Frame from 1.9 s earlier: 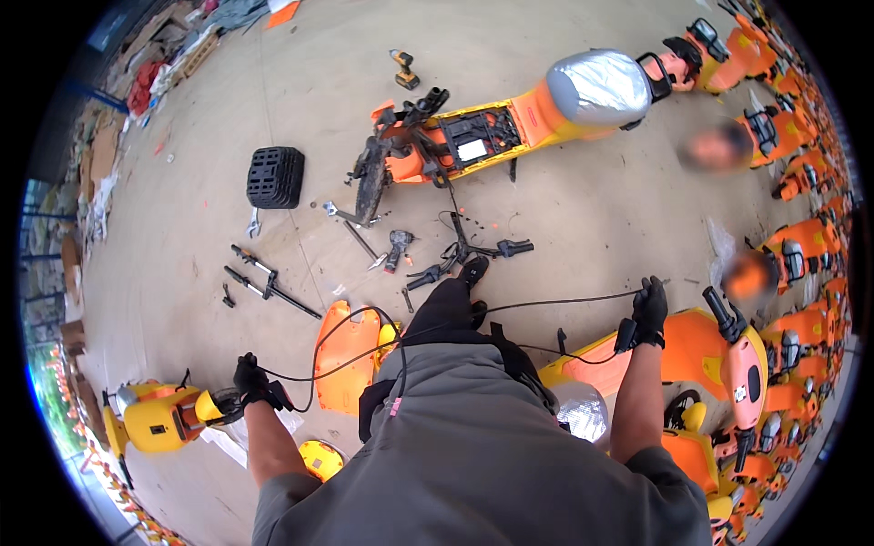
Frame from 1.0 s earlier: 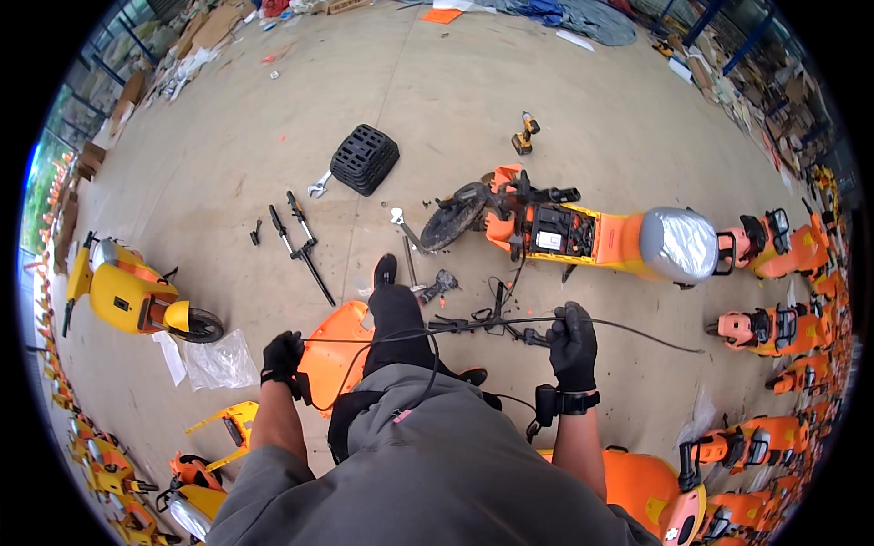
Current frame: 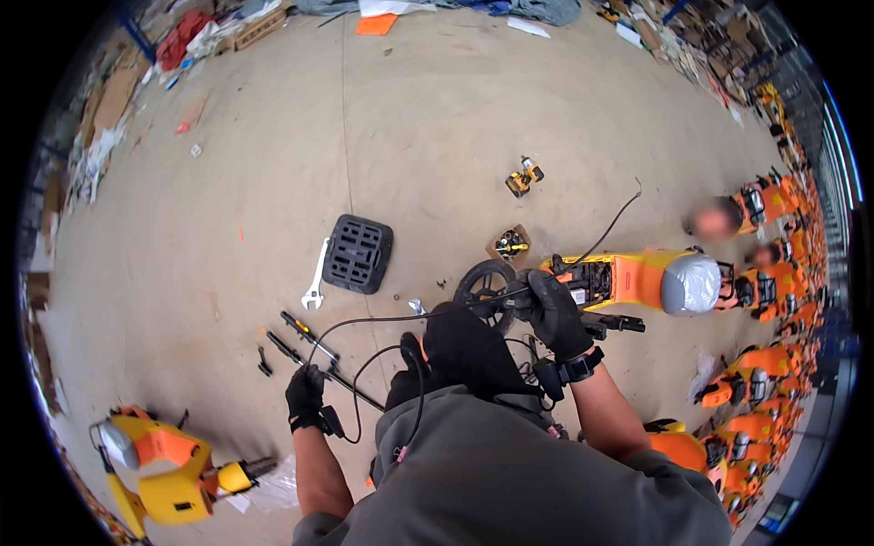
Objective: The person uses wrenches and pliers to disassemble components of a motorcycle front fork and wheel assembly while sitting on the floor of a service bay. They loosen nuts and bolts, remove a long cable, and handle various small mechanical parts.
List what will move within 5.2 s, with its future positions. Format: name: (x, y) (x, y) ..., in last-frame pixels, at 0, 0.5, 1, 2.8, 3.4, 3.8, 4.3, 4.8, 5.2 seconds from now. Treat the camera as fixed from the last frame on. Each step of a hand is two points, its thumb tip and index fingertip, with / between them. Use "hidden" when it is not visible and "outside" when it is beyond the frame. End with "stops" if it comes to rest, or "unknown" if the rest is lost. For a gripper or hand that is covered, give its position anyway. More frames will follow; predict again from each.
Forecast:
long black cable: (471, 306) (458, 178) (526, 104) (674, 56) (719, 71) (725, 74) (746, 90) (753, 95) (756, 98)
left hand: (302, 367)/(307, 366) (272, 221)/(282, 218) (368, 58)/(371, 64) (648, 29)/(648, 30) (708, 42)/(706, 41) (718, 54)/(717, 54) (736, 68)/(735, 67) (731, 70)/(730, 71) (739, 77)/(739, 78)
right hand: (536, 278)/(521, 275) (523, 146)/(512, 151) (569, 94)/(562, 97) (716, 109)/(715, 114) (746, 117)/(745, 119) (756, 115)/(755, 116) (761, 121)/(762, 123) (767, 104)/(766, 105) (773, 120)/(773, 121)

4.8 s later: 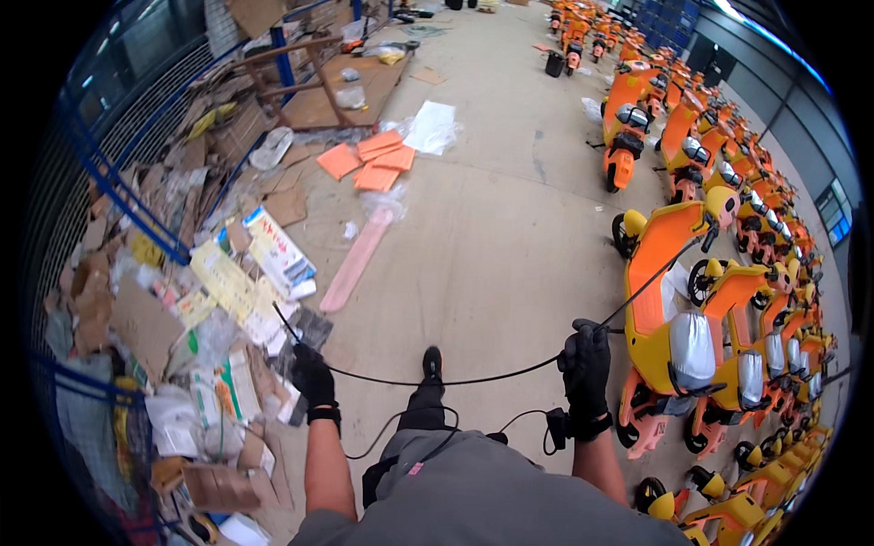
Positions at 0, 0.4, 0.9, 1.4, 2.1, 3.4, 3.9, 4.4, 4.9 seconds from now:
long black cable: (485, 379) (480, 223) (468, 92) (478, 57) (491, 23) (484, 5) (482, 1) (476, 20) (453, 40)
left hand: (308, 347)/(310, 349) (347, 194)/(350, 197) (408, 91)/(411, 95) (444, 50)/(446, 54) (447, 21)/(449, 25) outside/(479, 0) outside (465, 19)/(466, 20) (460, 39)/(463, 40)
right hand: (591, 328)/(582, 325) (614, 213)/(611, 212) (524, 81)/(522, 85) (518, 55)/(518, 58) (517, 21)/(517, 23) (523, 11)/(521, 11) (514, 12)/(514, 12) (505, 20)/(503, 21) (507, 106)/(510, 108)

